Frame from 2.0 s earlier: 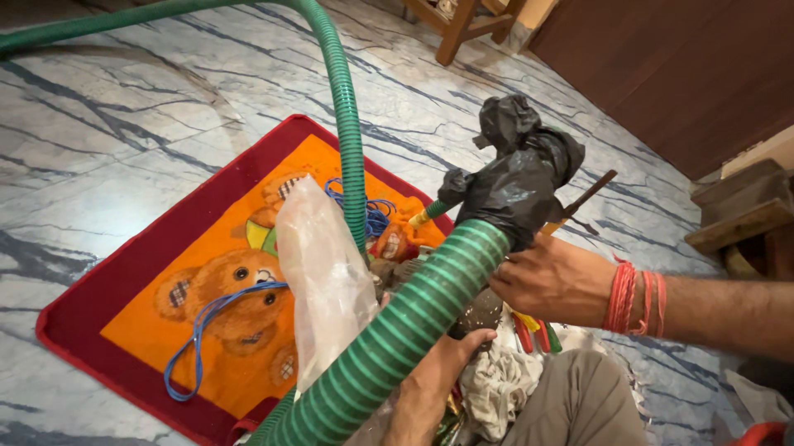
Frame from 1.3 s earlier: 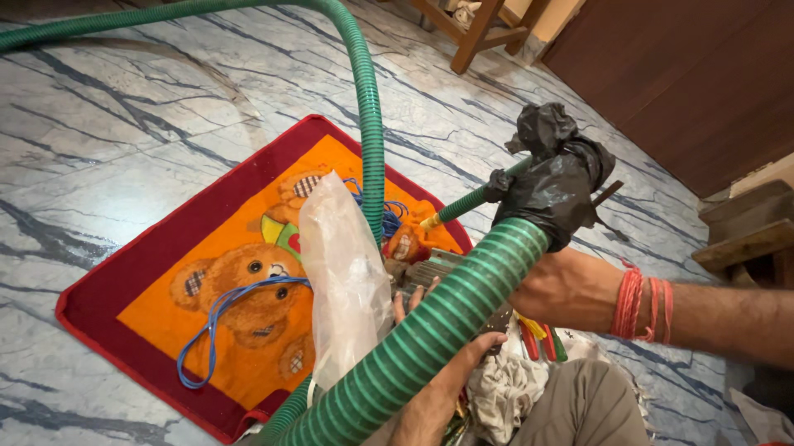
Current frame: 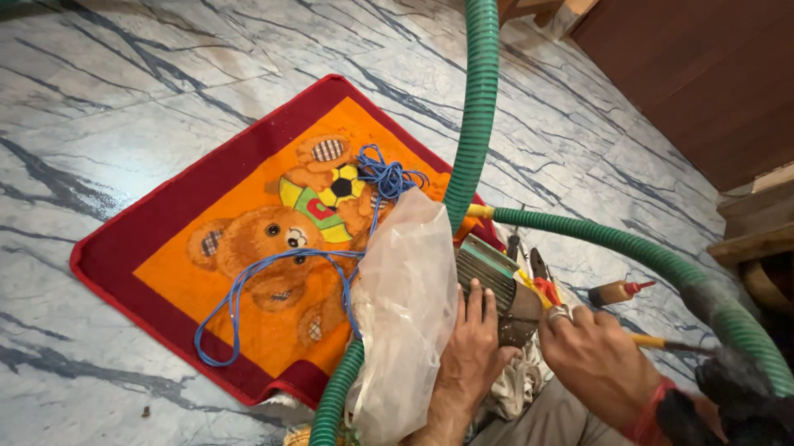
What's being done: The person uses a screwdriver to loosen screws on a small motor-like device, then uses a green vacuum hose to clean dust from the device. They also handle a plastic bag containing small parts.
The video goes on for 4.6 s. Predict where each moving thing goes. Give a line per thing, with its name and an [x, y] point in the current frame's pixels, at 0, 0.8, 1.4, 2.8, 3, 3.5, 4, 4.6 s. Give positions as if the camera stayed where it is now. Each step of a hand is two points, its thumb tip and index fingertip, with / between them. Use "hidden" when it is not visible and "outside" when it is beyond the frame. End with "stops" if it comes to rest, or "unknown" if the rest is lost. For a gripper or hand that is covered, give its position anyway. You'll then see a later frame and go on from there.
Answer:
yellow-handled screwdriver: [602, 332] [587, 407] [530, 373] [557, 393] [564, 395] [582, 286] [521, 310] [522, 263]
left hand: [518, 358]/[487, 292] [510, 355]/[482, 294] [503, 362]/[481, 294] [516, 343]/[498, 273] [513, 344]/[489, 274] [528, 381]/[503, 314] [552, 363]/[522, 304] [578, 349]/[550, 292]
right hand: [562, 343]/[553, 323] [528, 397]/[513, 355] [523, 371]/[506, 355] [546, 347]/[520, 361] [549, 345]/[529, 355] [570, 281]/[552, 275] [502, 304]/[523, 292] [505, 273]/[523, 254]

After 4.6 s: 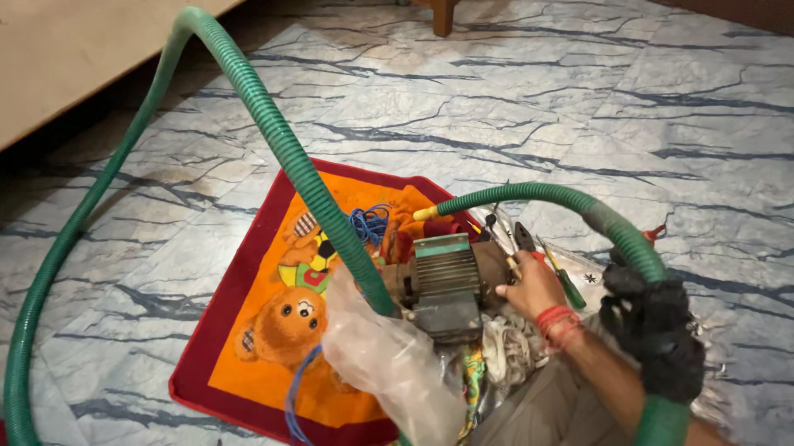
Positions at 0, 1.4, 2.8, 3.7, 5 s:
yellow-handled screwdriver: [515, 269] [776, 301] [620, 293] [521, 329] [518, 320]
small electric pump motor: [445, 281] [448, 276] [434, 285] [427, 288] [427, 287]
left hand: [538, 392]/[490, 335] [394, 248]/[396, 275] [488, 302]/[441, 234] [463, 287]/[457, 252] [463, 286]/[458, 251]
right hand: [499, 288]/[514, 258] [682, 300]/[683, 302] [613, 261]/[598, 249] [521, 335]/[515, 324] [520, 324]/[514, 319]

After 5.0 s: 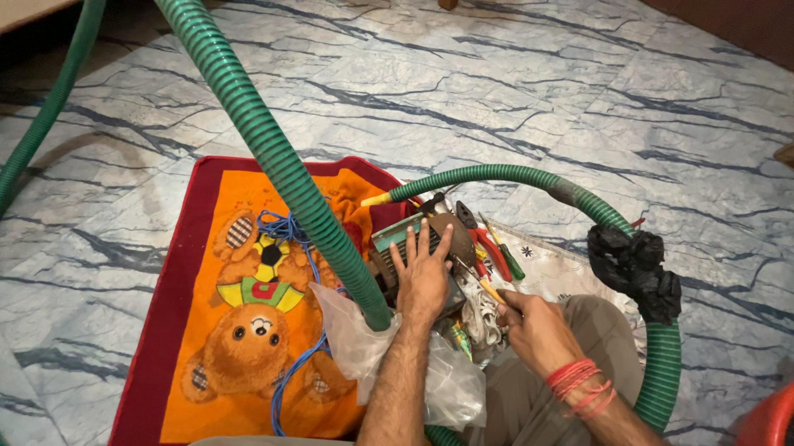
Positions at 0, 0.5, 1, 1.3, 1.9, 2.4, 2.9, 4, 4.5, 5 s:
yellow-handled screwdriver: [501, 301] [522, 286] [522, 287] [519, 291] [502, 277] [506, 281] [532, 272] [497, 276] [518, 293] [519, 291]
left hand: [450, 260]/[450, 225] [465, 281]/[439, 216] [459, 270]/[444, 219] [457, 269]/[440, 222] stops
right hand: [503, 305]/[497, 299] [517, 291]/[513, 286] [512, 290]/[508, 272] [509, 293]/[508, 278] [486, 271]/[504, 281] [494, 271]/[493, 298] [496, 275]/[498, 267] [486, 270]/[497, 300] [509, 292]/[512, 297] [511, 290]/[518, 285]

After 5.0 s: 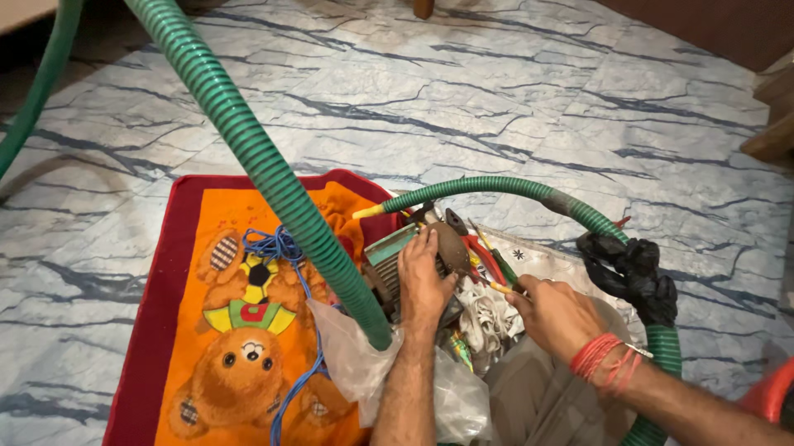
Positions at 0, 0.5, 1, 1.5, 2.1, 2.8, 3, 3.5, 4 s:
yellow-handled screwdriver: [519, 296] [504, 293] [508, 288] [505, 290] [508, 294] [506, 293] [513, 297] [534, 309] [527, 304]
left hand: [455, 276]/[429, 230] [452, 275]/[427, 228] [452, 278]/[427, 231] [452, 278]/[428, 231] [455, 281]/[435, 233] [454, 280]/[435, 232] [459, 279]/[434, 226] [458, 275]/[430, 213] [458, 246]/[455, 238]
right hand: [511, 296]/[517, 291] [496, 295]/[503, 289] [508, 296]/[505, 286] [503, 298]/[501, 279] [496, 295]/[505, 293] [486, 287]/[511, 308] [498, 288]/[517, 310] [525, 304]/[533, 320] [525, 310]/[516, 313]

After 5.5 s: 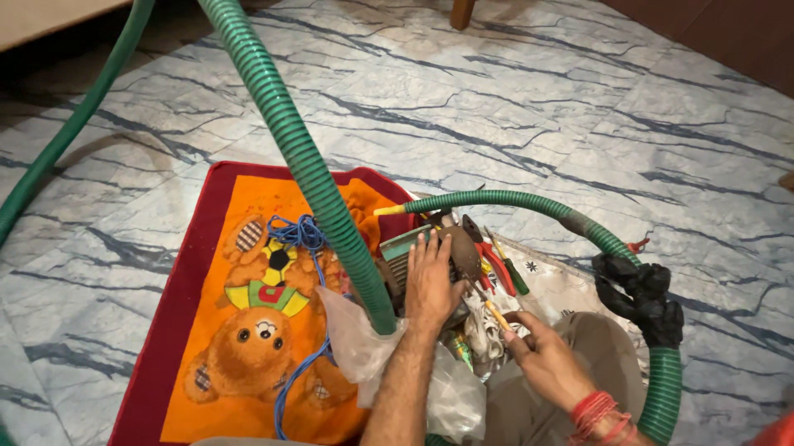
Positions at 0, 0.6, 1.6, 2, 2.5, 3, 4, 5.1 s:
yellow-handled screwdriver: [506, 327] [506, 326] [503, 267] [503, 267] [503, 267] hidden hidden hidden
green-handled screwdriver: [512, 271] [512, 271] [517, 274] [517, 273] [529, 268] [513, 309] [500, 306] [491, 301]
right hand: [505, 334]/[503, 320] [504, 328]/[503, 310] [513, 280]/[517, 278] [507, 292]/[516, 276] [525, 269]/[527, 276] [501, 311]/[509, 304] [489, 307]/[495, 302] [482, 302]/[477, 290]

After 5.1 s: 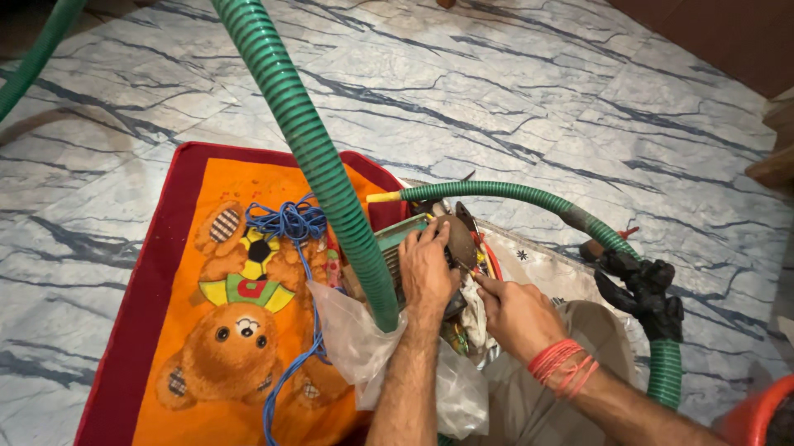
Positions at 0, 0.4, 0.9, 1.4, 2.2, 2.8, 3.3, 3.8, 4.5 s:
yellow-handled screwdriver: hidden hidden hidden hidden [517, 248] [535, 259] [506, 316] stops
green-handled screwdriver: [493, 291] [493, 294] [499, 288] [522, 284] [536, 270] stops
right hand: [484, 292]/[477, 279] [483, 292]/[479, 277] [486, 284]/[487, 278] [504, 284]/[503, 266] [502, 262]/[512, 260] [527, 264]/[530, 267] [503, 322]/[510, 331] [499, 321]/[507, 330] [503, 308]/[504, 322]

